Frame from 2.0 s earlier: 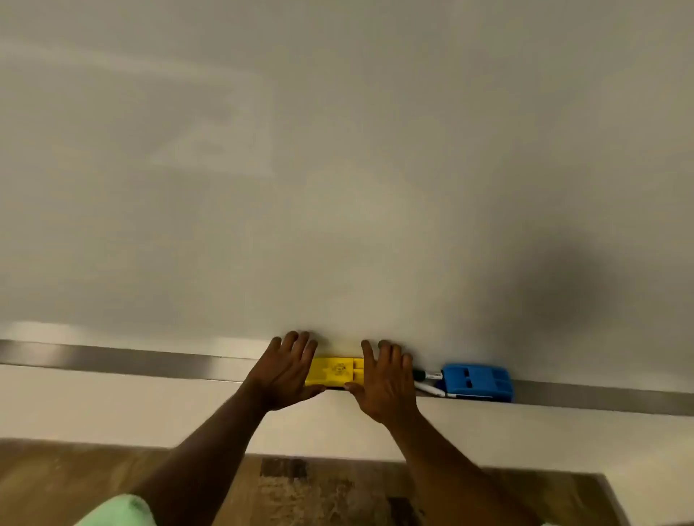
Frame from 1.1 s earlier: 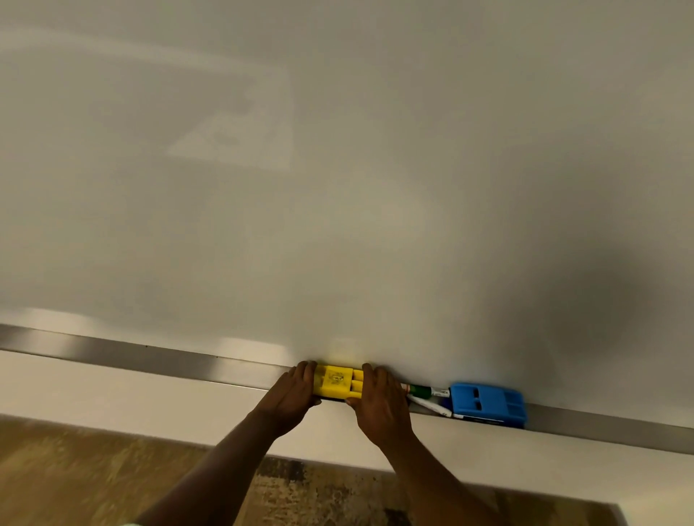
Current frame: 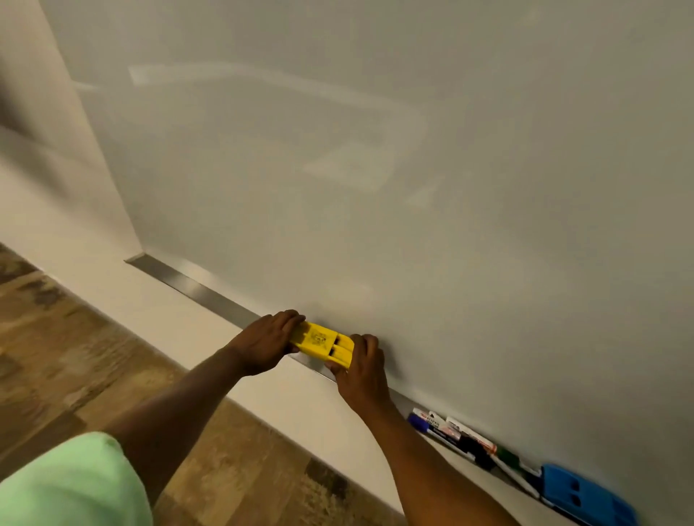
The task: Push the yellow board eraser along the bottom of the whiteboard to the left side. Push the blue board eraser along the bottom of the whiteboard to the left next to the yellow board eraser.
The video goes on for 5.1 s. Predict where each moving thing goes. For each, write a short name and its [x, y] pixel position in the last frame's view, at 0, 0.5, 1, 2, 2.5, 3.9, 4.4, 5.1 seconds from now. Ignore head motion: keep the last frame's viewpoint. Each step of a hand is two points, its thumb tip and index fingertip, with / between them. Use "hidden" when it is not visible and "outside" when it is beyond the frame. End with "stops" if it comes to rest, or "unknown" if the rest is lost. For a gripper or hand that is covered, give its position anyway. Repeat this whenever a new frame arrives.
yellow board eraser: [323, 343] [238, 302] [207, 298] [208, 295] [205, 292] hidden hidden hidden
blue board eraser: [587, 499] hidden hidden hidden hidden [574, 490] [582, 500] [568, 486]
left hand: [295, 351]/[298, 318] [206, 306]/[214, 278] [175, 303]/[186, 278] [166, 286]/[169, 287] [197, 291]/[189, 275] [524, 501]/[544, 461] [553, 514]/[571, 476] [548, 496]/[542, 450]
right hand: [329, 364]/[349, 343] [241, 319]/[257, 296] [205, 313]/[221, 292] [202, 332]/[210, 314] [217, 301]/[215, 296] [558, 498]/[607, 477] outside/[633, 503] [584, 518]/[607, 495]

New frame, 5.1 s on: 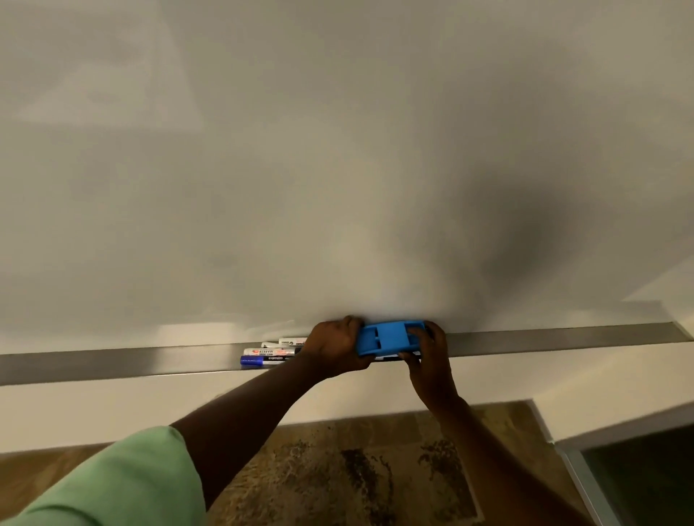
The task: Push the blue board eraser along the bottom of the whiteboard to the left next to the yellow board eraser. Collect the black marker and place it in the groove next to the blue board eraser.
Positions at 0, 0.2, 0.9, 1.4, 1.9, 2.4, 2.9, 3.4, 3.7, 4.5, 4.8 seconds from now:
blue board eraser: [388, 337] [364, 334] [161, 323] [13, 342] outside outside outside outside outside outside outside
left hand: [370, 358]/[359, 323] [337, 364]/[324, 327] [73, 366]/[50, 327] outside outside outside outside outside outside [124, 383]/[128, 330] [220, 376]/[212, 330]
right hand: [401, 356]/[410, 329] [372, 355]/[381, 329] [135, 358]/[138, 319] outside outside outside outside outside outside [183, 344]/[185, 338] [272, 349]/[275, 336]

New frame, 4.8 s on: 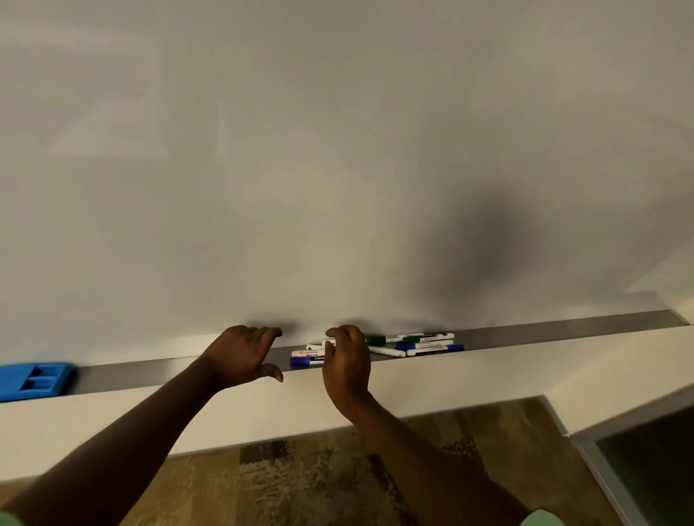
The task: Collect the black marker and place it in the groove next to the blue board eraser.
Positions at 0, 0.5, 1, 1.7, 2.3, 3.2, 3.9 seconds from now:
black-capped marker: [309, 352] [334, 351] [336, 351] [331, 345] [309, 365] stops
left hand: [287, 371]/[271, 333] [306, 359]/[311, 346] [327, 353]/[320, 346] [340, 342]/[331, 340] [320, 360]/[318, 366] [324, 360]/[322, 364] [324, 358]/[322, 361]
right hand: [325, 347]/[327, 335] [355, 361]/[357, 351] [351, 358]/[354, 349] [339, 344]/[342, 332] [351, 376]/[356, 365] [364, 356]/[365, 352] [372, 356]/[372, 348]

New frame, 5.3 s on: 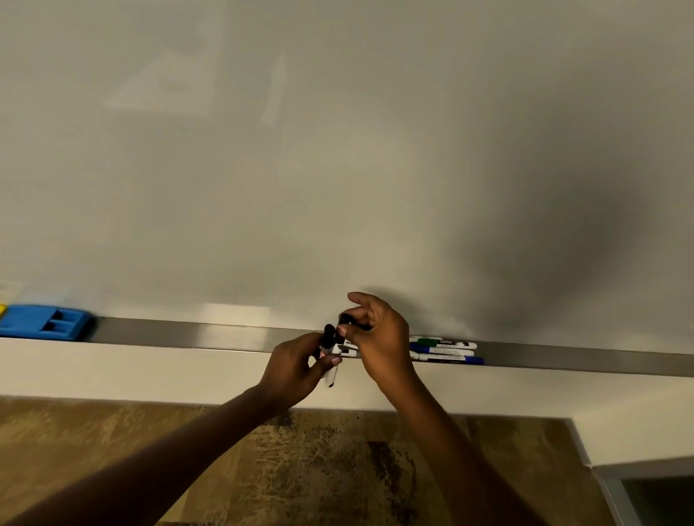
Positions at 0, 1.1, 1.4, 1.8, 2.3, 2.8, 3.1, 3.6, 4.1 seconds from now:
black-capped marker: [329, 354] [319, 340] [321, 344] [319, 345] [321, 350] [320, 346] [322, 335] [299, 329] [215, 323]
black-capped marker: [347, 323] [330, 340] [332, 343] [331, 345] [333, 350] [331, 345] [335, 336] [311, 329] [227, 317]
black-capped marker: [404, 333] [404, 333] [386, 335] [385, 335] [392, 335] [388, 324] [376, 308] [315, 323] [220, 314]
left hand: [337, 352]/[331, 345] [330, 342]/[329, 344] [333, 345]/[332, 342] [331, 345]/[329, 341] [332, 351]/[330, 344] [330, 344]/[327, 337] [333, 335]/[332, 331] [313, 324]/[313, 319] [230, 315]/[240, 319]
right hand: [341, 327]/[345, 296] [401, 333]/[402, 332] [403, 353]/[403, 345] [402, 351]/[400, 345] [405, 356]/[407, 346] [387, 335]/[390, 328] [368, 316]/[373, 323] [313, 318]/[312, 319] [240, 347]/[240, 303]

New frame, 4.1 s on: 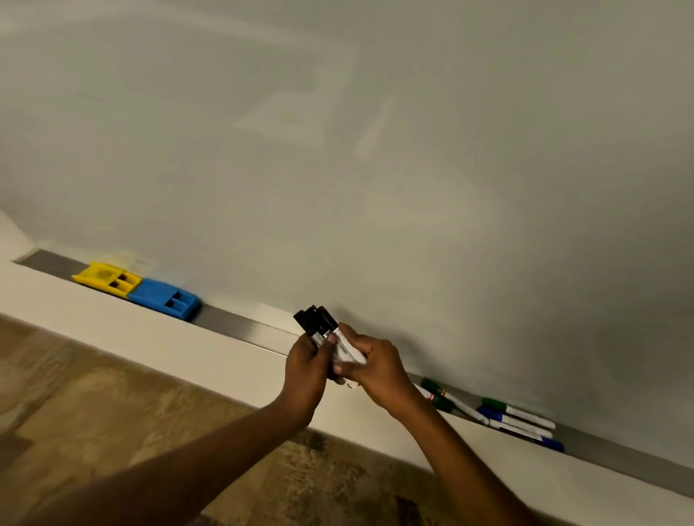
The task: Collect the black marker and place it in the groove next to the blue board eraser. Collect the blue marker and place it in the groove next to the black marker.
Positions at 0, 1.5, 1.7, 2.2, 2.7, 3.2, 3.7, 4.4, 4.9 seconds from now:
black-capped marker: [316, 337] [216, 320] [214, 323] [218, 323] [217, 325] [223, 328] [215, 326] stops
black-capped marker: [326, 335] [223, 313] [220, 316] [225, 319] [223, 319] [226, 322] [220, 320] stops
black-capped marker: [340, 334] [226, 306] [225, 310] [231, 313] [228, 313] stops
left hand: [331, 334]/[336, 339] [207, 294]/[209, 296] [207, 296]/[207, 302] [199, 314]/[189, 302] [203, 335]/[206, 320] [205, 346]/[209, 325] [204, 340]/[203, 329] [263, 340]/[256, 330] [335, 380]/[331, 353]
right hand: [333, 365]/[339, 325] [242, 307]/[236, 311] [233, 313]/[230, 314] [238, 319]/[240, 319] [233, 316]/[236, 319] [235, 326]/[247, 325] [232, 324]/[243, 327] [292, 329]/[298, 315] [380, 381]/[379, 367]

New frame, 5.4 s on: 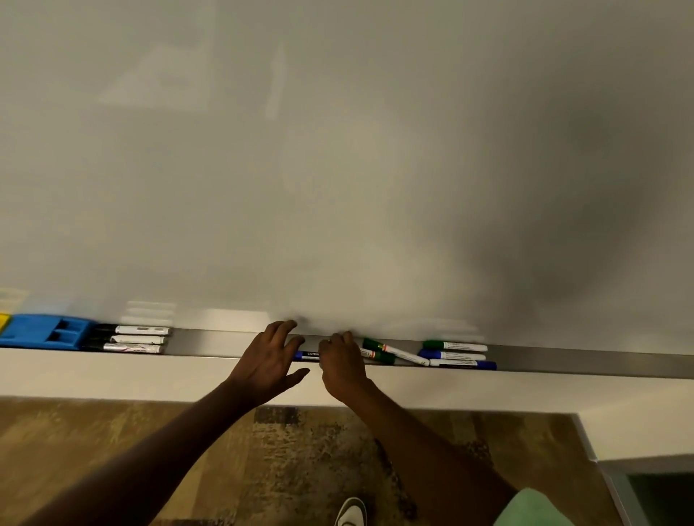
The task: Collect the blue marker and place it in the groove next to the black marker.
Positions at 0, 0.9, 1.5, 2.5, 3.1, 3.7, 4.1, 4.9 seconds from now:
blue-capped marker: [311, 356] [314, 344] [335, 323] [357, 325] [361, 320] [387, 323] [396, 335] [371, 335]
blue-capped marker: [463, 363] [463, 363] [463, 363] [451, 363] [455, 359] [437, 349] [414, 329] [379, 336]
left hand: [301, 380]/[294, 348] [322, 349]/[298, 325] [347, 318]/[354, 317] [372, 325]/[373, 328] [374, 319]/[378, 323] [396, 327]/[396, 321] [400, 342]/[401, 331] [379, 341]/[377, 339]
right hand: [324, 362]/[326, 350] [325, 350]/[324, 346] [338, 339]/[336, 326] [461, 363]/[492, 363] [470, 361]/[488, 357] [442, 344]/[448, 332] [407, 337]/[412, 319] [447, 357]/[450, 347]

